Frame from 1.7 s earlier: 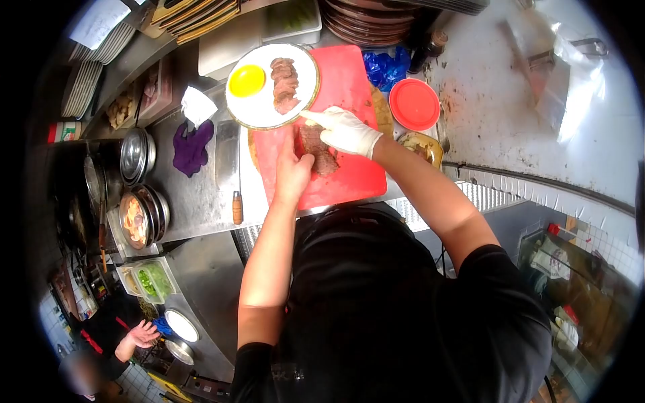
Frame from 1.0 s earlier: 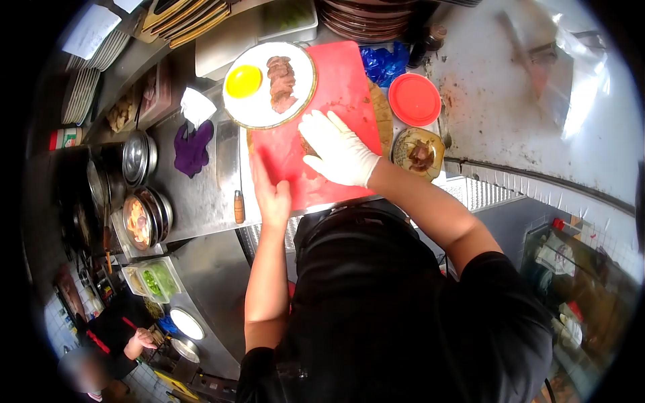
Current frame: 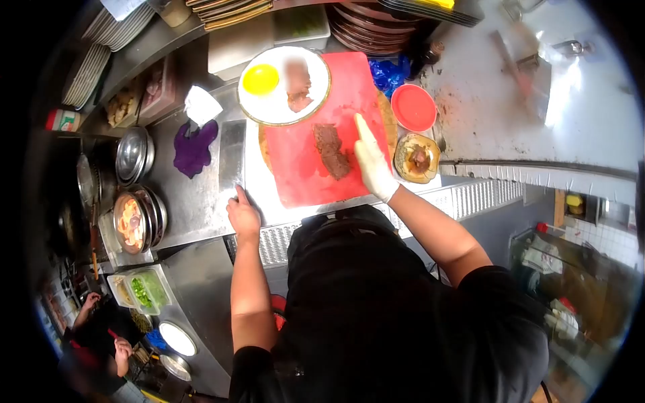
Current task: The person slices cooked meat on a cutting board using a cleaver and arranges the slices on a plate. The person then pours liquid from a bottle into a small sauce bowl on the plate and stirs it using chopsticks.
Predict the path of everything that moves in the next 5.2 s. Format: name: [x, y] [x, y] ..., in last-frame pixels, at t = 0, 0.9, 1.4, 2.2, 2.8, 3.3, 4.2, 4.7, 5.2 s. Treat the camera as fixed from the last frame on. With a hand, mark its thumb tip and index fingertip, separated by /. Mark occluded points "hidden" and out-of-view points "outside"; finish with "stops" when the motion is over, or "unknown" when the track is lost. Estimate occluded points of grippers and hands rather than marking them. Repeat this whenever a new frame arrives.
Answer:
cleaver with wooden handle: [233, 159] [315, 183] [322, 177] [313, 178] [318, 175] [302, 181] [306, 181] [230, 169] [236, 160]
neat row of meat slices: [332, 151] [332, 151] [337, 149] [350, 152] [350, 152] [350, 152] [339, 148] stops
left hand: [245, 207]/[237, 188] [348, 234]/[331, 216] [353, 229]/[334, 212] [335, 245]/[327, 216] [336, 239]/[331, 210] [346, 242]/[322, 218] [344, 242]/[320, 217] [258, 213]/[246, 191] [318, 159]/[309, 159]
right hand: [353, 145]/[360, 119] [349, 173]/[358, 136] [344, 156]/[350, 126] [357, 167]/[370, 127] unknown

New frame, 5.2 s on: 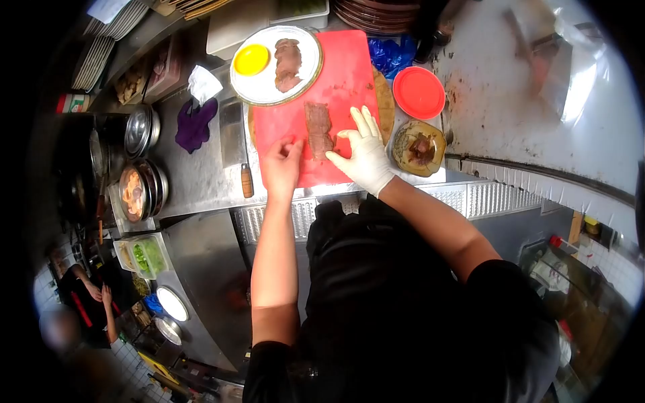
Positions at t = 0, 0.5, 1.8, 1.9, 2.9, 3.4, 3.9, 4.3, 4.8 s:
left hand: [299, 141]/[293, 140] [313, 135]/[311, 138] [312, 148]/[310, 143] [311, 148]/[308, 143] [250, 159]/[244, 153] [233, 163]/[220, 158] [257, 61]/[270, 61] [255, 40]/[272, 42] [256, 32]/[271, 35]
right hand: [334, 154]/[342, 136] [330, 153]/[339, 136] [333, 153]/[333, 135] [327, 150]/[327, 124] [296, 146]/[309, 104] [297, 130]/[306, 92] [325, 35]/[315, 34] [312, 25]/[307, 26] unknown

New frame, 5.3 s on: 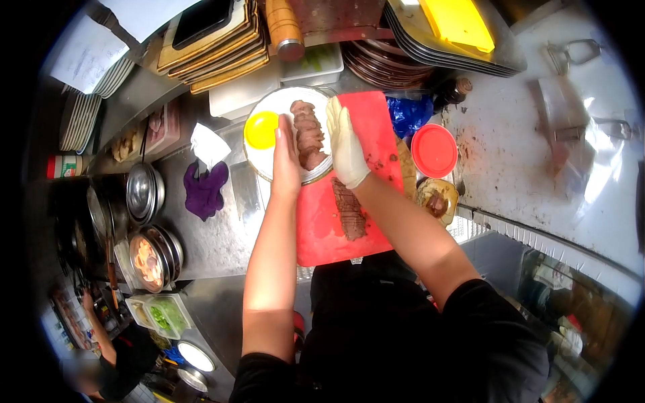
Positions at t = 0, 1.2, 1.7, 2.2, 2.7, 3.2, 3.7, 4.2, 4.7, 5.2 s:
cleaver with wooden handle: [246, 199] [246, 199] [246, 199] [250, 201] [240, 260] [317, 241] [335, 230] [323, 211] [307, 157] [309, 165]
neat row of meat slices: [350, 210] [350, 210] [350, 210] [350, 210] [350, 210] [348, 213] [348, 215] [336, 191] [316, 136] [325, 143]
left hand: [275, 126]/[288, 115] [260, 181]/[269, 156] [266, 266]/[250, 255] [277, 249]/[262, 234] [282, 309]/[271, 296] [329, 289]/[329, 285] [344, 282]/[342, 273] [333, 268]/[332, 257] [315, 210]/[314, 207] [311, 225]/[311, 213]
right hand: [344, 108]/[332, 98] [370, 148]/[361, 127] [329, 215]/[336, 179] [352, 217]/[363, 179] [372, 228]/[374, 193] [354, 231]/[347, 194] [355, 234]/[345, 200] [343, 212]/[333, 170] [323, 147]/[314, 108] [329, 160]/[324, 114]

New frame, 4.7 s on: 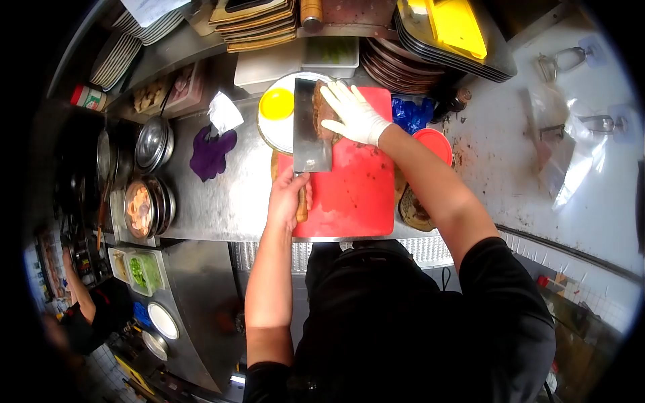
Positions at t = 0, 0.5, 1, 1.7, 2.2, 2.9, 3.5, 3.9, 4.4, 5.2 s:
cleaver with wooden handle: [310, 131] [312, 137] [331, 203] stops
neat row of meat slices: [322, 113] [328, 117] [351, 194] [345, 195] stops
left hand: [308, 174]/[308, 171] [301, 187]/[304, 177] [307, 241]/[312, 236] [299, 182]/[278, 154] [293, 96]/[300, 89] unknown
right hand: [327, 124]/[326, 89] [329, 131]/[332, 91] [347, 204]/[361, 168] [346, 153]/[359, 121] [333, 85]/[329, 77] [328, 85]/[327, 75] [327, 84]/[324, 76] [332, 76]/[312, 89] [333, 81]/[308, 88] [342, 114]/[337, 109]

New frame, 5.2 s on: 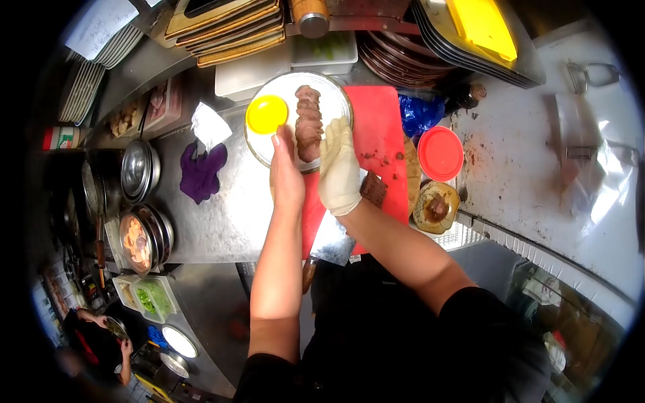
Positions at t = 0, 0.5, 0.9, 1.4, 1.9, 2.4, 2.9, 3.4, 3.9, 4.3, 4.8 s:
cleaver with wooden handle: [335, 232] [335, 232] [335, 232] [335, 232] [335, 219] [329, 202] [306, 148] [301, 147] [257, 208] [350, 217] [360, 220]
neat row of meat slices: [372, 190] [372, 190] [372, 190] [372, 190] [362, 215] [346, 180] [313, 122] [310, 122] [324, 123] stops
left hand: [271, 135]/[282, 127] [308, 160]/[300, 156] [305, 156]/[294, 151] [340, 250]/[334, 243] [315, 272]/[303, 261] [329, 272]/[324, 260] [308, 212]/[304, 195] [299, 215]/[296, 197] [265, 292]/[254, 276] [314, 277]/[325, 259] [330, 227]/[325, 206]
right hand: [349, 128]/[340, 118] [339, 143]/[348, 118] [388, 157]/[395, 136] [390, 231]/[394, 214] [356, 227]/[377, 187] [336, 206]/[348, 158] [306, 135]/[311, 95] [307, 131]/[314, 93] [338, 115]/[346, 85] [419, 121]/[428, 93] [450, 187]/[461, 161]

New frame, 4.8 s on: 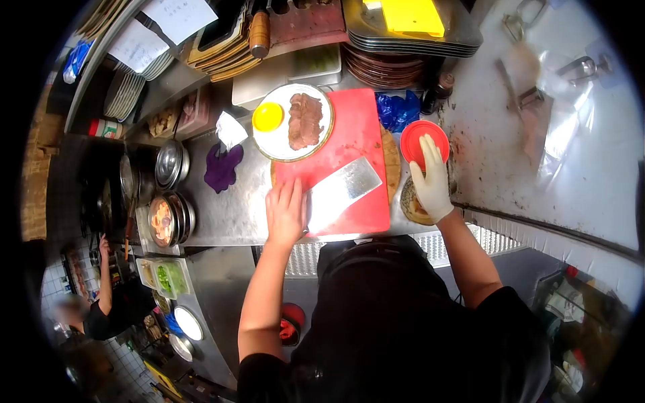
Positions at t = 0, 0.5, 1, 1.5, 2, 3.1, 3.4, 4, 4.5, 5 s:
cleaver with wooden handle: [338, 196] [338, 196] [332, 197] [327, 185] [341, 200] [346, 202] [368, 199] [413, 195] [372, 182] [238, 195]
left hand: [305, 198]/[299, 179] [305, 160]/[289, 135] [292, 239]/[295, 220] [302, 239]/[303, 213] [320, 256]/[318, 234] [344, 247]/[345, 243] unknown
right hand: [414, 164]/[423, 139] [428, 192]/[441, 170] [437, 155]/[437, 163] [439, 158]/[445, 151] [382, 156]/[376, 143] [377, 182]/[370, 162] [369, 186]/[365, 167] [434, 202]/[437, 187] [441, 181]/[451, 166] [440, 150]/[439, 154]

